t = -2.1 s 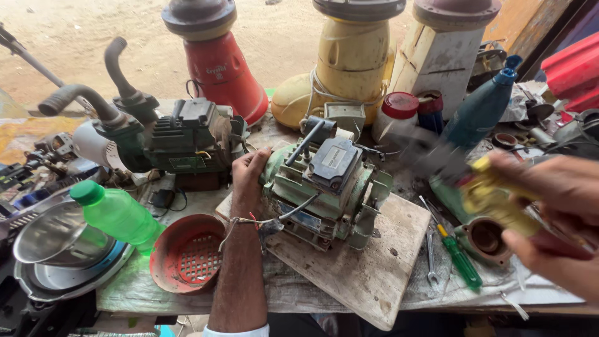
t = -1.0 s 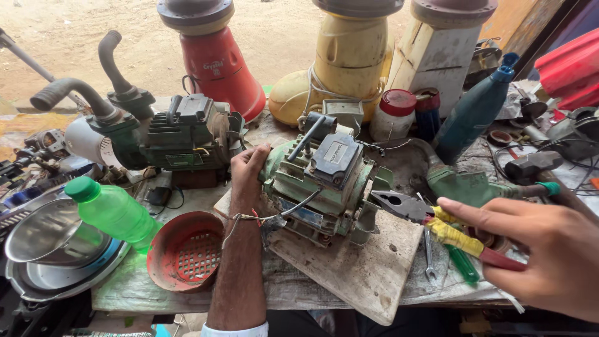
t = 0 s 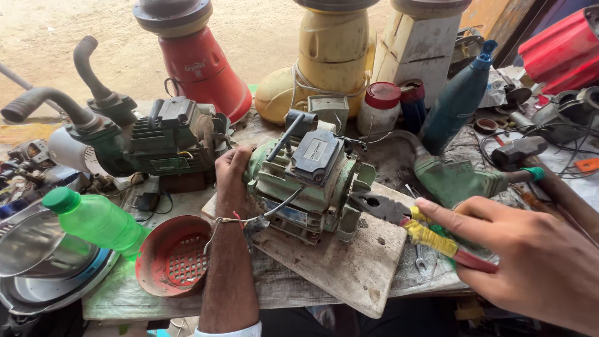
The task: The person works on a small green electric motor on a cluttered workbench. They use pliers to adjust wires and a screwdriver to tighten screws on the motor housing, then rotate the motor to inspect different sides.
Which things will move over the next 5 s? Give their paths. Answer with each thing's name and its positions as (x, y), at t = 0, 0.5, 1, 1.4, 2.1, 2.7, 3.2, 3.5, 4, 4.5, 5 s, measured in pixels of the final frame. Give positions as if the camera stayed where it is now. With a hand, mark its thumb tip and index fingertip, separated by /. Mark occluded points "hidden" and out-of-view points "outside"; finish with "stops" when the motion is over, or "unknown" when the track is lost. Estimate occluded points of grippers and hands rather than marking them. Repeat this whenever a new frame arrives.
pliers with red and yellow handles: (418, 225) (504, 211) (418, 221) (444, 216) (478, 229) (454, 231) (435, 230) (425, 243) (420, 233) (421, 236) (421, 238)
small light green electric motor: (304, 183) (309, 183) (308, 181) stops
left hand: (246, 150)/(256, 154) (249, 146)/(259, 153) (250, 144)/(258, 151) (251, 144)/(260, 150) (254, 144)/(264, 145) stops
right hand: (471, 256)/(435, 195) (494, 248)/(492, 180) (477, 262)/(440, 195) (486, 254)/(452, 188) (488, 261)/(476, 198) (473, 268)/(450, 215) (470, 264)/(445, 225) (462, 270)/(435, 233) (465, 272)/(438, 240) (466, 274)/(441, 246) (464, 284)/(436, 247)

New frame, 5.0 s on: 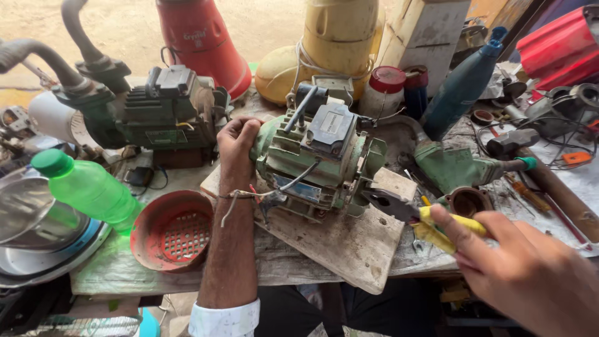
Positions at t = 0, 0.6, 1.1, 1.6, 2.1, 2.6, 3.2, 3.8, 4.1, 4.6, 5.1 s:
pliers with red and yellow handles: (424, 220) (427, 248) (421, 235) (421, 219) (459, 202) (438, 184) (392, 116) (396, 100) (398, 92) (400, 81) (422, 113)
small light green electric motor: (314, 161) (314, 162) (313, 162) (311, 164) (313, 162) (308, 162) (302, 162) (294, 165) stops
left hand: (255, 121)/(261, 123) (255, 123)/(260, 124) (253, 123)/(259, 124) (253, 123)/(258, 126) (252, 123)/(261, 128) (251, 124)/(259, 132) (252, 121)/(260, 133) (248, 122)/(256, 135) (246, 121)/(256, 132) (240, 121)/(254, 133) (236, 127)/(254, 130)
right hand: (462, 265)/(441, 228) (467, 271)/(455, 246) (457, 268)/(433, 237) (472, 249)/(432, 225) (508, 234)/(495, 223) (507, 202)/(489, 193) (423, 146)/(424, 134) (432, 106)/(435, 96) (436, 108)/(448, 100) (454, 136)/(419, 118) (478, 107)/(474, 83)

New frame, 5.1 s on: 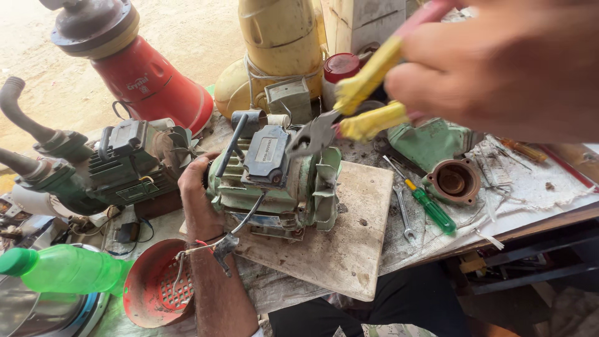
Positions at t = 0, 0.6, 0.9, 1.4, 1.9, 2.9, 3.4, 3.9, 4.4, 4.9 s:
pliers with red and yellow handles: (358, 110) (401, 191) (396, 192) (489, 172) (398, 185) (403, 204) (408, 196) (406, 188) (463, 208) (416, 192)
small light green electric motor: (270, 182) (275, 181) (275, 179) (275, 181) (274, 179) (274, 180) (277, 179) (279, 177) stops
right hand: (410, 91)/(405, 62) (449, 223)/(427, 157) (454, 210)/(430, 160) (447, 200)/(430, 148) (456, 212)/(441, 173) (476, 248)/(442, 181) (463, 243)/(430, 203) (478, 221)/(422, 203) (470, 226)/(420, 206) (470, 230)/(424, 207)

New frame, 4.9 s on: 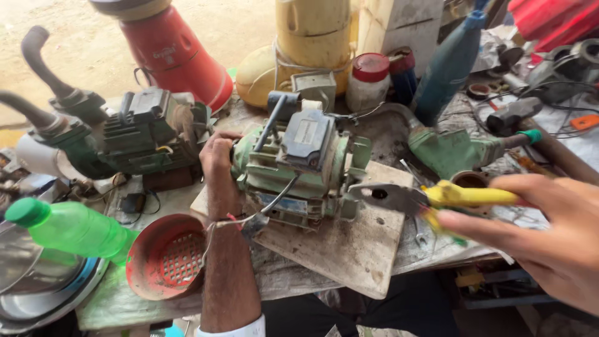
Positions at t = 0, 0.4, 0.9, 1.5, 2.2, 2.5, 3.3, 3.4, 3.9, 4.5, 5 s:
pliers with red and yellow handles: (435, 200) (482, 229) (434, 203) (452, 223) (420, 203) (420, 201) (418, 201) (422, 207) (424, 199) (396, 174) (385, 165)
small light green electric motor: (298, 168) (304, 168) (303, 166) (300, 165) (295, 162) (295, 161) (292, 163) (291, 165) (293, 163) (277, 167) (262, 178)
left hand: (227, 143)/(241, 139) (230, 140)/(243, 139) (230, 141)/(244, 140) (233, 140)/(246, 138) (226, 140)/(240, 137) (227, 141)/(240, 138) (226, 141)/(239, 137) (225, 137)/(238, 134) (226, 138)/(240, 136) (212, 143)/(231, 131) (190, 133)/(220, 157)
right hand: (483, 244)/(443, 215) (507, 226)/(443, 208) (495, 226)/(437, 219) (488, 229)/(432, 223) (467, 236)/(419, 215) (464, 226)/(407, 206) (469, 219)/(411, 209) (472, 217)/(411, 214) (468, 219)/(416, 200) (396, 206)/(395, 162) (374, 200)/(377, 164)

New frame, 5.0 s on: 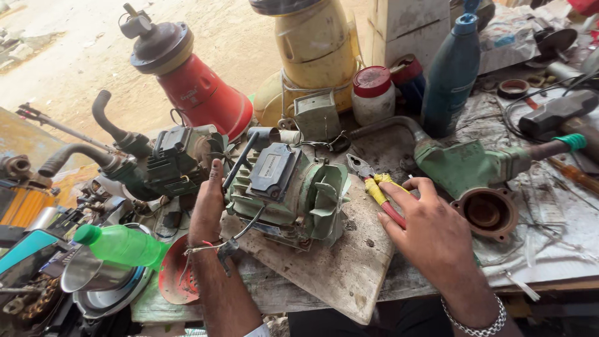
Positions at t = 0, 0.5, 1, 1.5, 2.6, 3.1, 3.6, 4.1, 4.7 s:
pliers with red and yellow handles: (377, 185) (368, 186) (367, 189) (370, 201) stops
green-handled screwdriver: (380, 220) (380, 220) (380, 220) (412, 202) (433, 163) (277, 146) (232, 151) (247, 143) (192, 151)
small light green electric motor: (279, 195) (283, 196) (284, 197) (282, 199) (287, 195) stops
left hand: (212, 160)/(242, 178) (219, 163)/(240, 168) (222, 181)/(231, 156) (219, 170)/(241, 164) (224, 169)/(244, 166) stops
right hand: (379, 218)/(384, 180) (372, 219)/(380, 195) (372, 222)/(379, 195) (405, 207)/(409, 188) (462, 171)/(481, 151) (351, 149)/(375, 59) (326, 142)/(315, 75) (329, 129)/(313, 63) (299, 168)/(271, 101)

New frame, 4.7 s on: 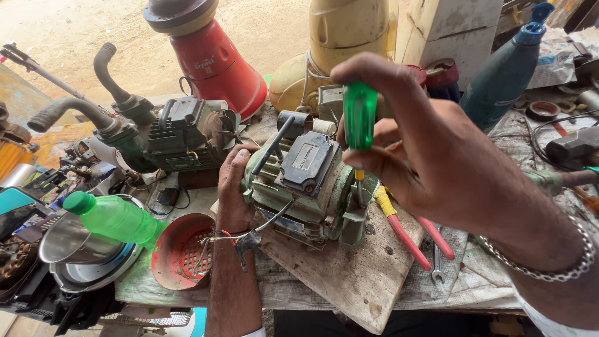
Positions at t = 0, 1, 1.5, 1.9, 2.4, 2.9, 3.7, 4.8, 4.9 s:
green-handled screwdriver: (359, 139) (376, 155) (359, 137) (370, 162) (376, 171) (380, 161) (367, 140) (369, 196) (373, 193)
right hand: (342, 164)/(340, 85) (372, 180)/(371, 110) (360, 158)/(353, 77) (367, 182)/(358, 110) (372, 192)/(366, 126) (370, 180)/(365, 112) (364, 163)/(358, 89) (374, 214)/(352, 174) (378, 214)/(362, 171)

